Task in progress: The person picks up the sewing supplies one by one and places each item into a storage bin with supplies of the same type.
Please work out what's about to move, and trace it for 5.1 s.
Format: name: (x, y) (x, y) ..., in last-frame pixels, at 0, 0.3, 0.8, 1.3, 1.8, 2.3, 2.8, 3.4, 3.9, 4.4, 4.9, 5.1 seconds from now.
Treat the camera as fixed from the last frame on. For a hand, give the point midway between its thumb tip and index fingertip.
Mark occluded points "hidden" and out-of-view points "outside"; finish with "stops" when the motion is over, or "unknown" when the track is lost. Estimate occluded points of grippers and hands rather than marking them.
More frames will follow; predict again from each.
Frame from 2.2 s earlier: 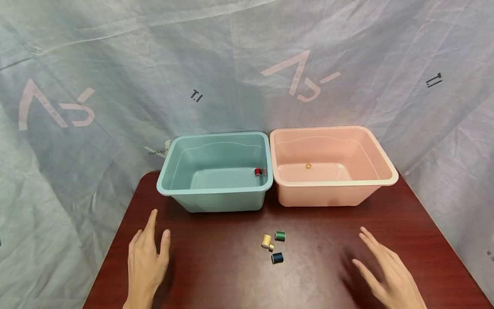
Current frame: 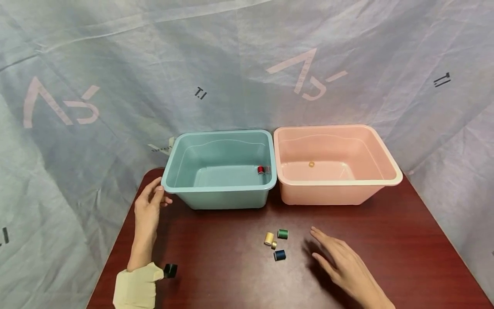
green thread spool: (283, 233) (283, 233) (283, 233) (283, 233) (283, 233) (283, 233) (283, 233) (282, 233) (283, 234) (282, 232) (278, 226) (277, 223)
right hand: (313, 244) (312, 243) (299, 246) (293, 247) (289, 249) (287, 238) (285, 237) (282, 234) (283, 236) (283, 234) (278, 227) (277, 224)

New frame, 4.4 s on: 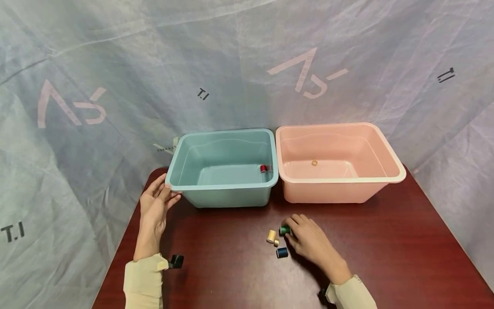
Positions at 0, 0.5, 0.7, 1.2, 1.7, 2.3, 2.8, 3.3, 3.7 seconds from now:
green thread spool: (285, 230) (281, 224) (279, 221) (275, 213) (269, 207) (267, 196) (264, 179) (260, 164) (254, 157)
right hand: (286, 232) (281, 225) (279, 222) (275, 215) (269, 208) (266, 197) (263, 179) (259, 165) (255, 158)

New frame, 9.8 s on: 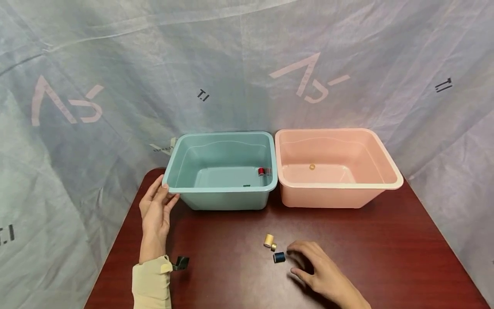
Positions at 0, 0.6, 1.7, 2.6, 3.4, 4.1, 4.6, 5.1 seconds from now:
dark blue thread spool: (279, 257) (279, 257) (279, 257) (277, 261) (278, 252) (276, 234) (274, 220) (269, 211)
right hand: (290, 261) (288, 267) (277, 262) (277, 263) (278, 253) (276, 236) (273, 222) (268, 213)

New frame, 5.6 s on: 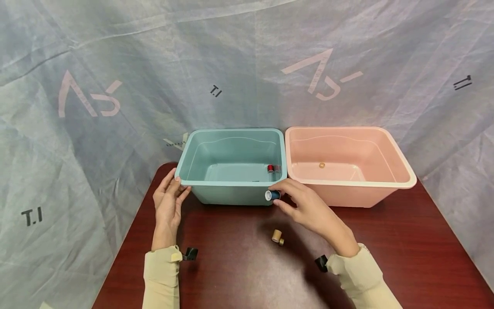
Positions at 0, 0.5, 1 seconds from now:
dark blue thread spool: (272, 195) (268, 185) (262, 166)
right hand: (271, 197) (268, 188) (261, 168)

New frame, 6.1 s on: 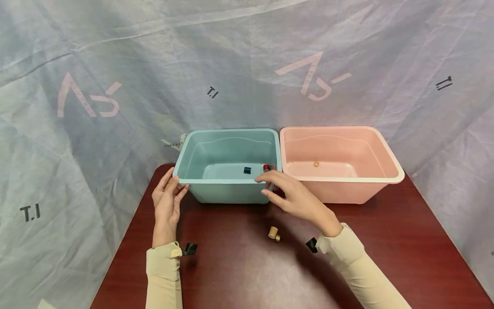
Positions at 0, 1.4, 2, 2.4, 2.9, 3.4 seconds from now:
yellow thread spool: (272, 233) (272, 233) (273, 233) (271, 233) (266, 228) (265, 221)
right hand: (260, 188) (266, 229) (270, 238) (267, 236) (265, 232) (263, 222)

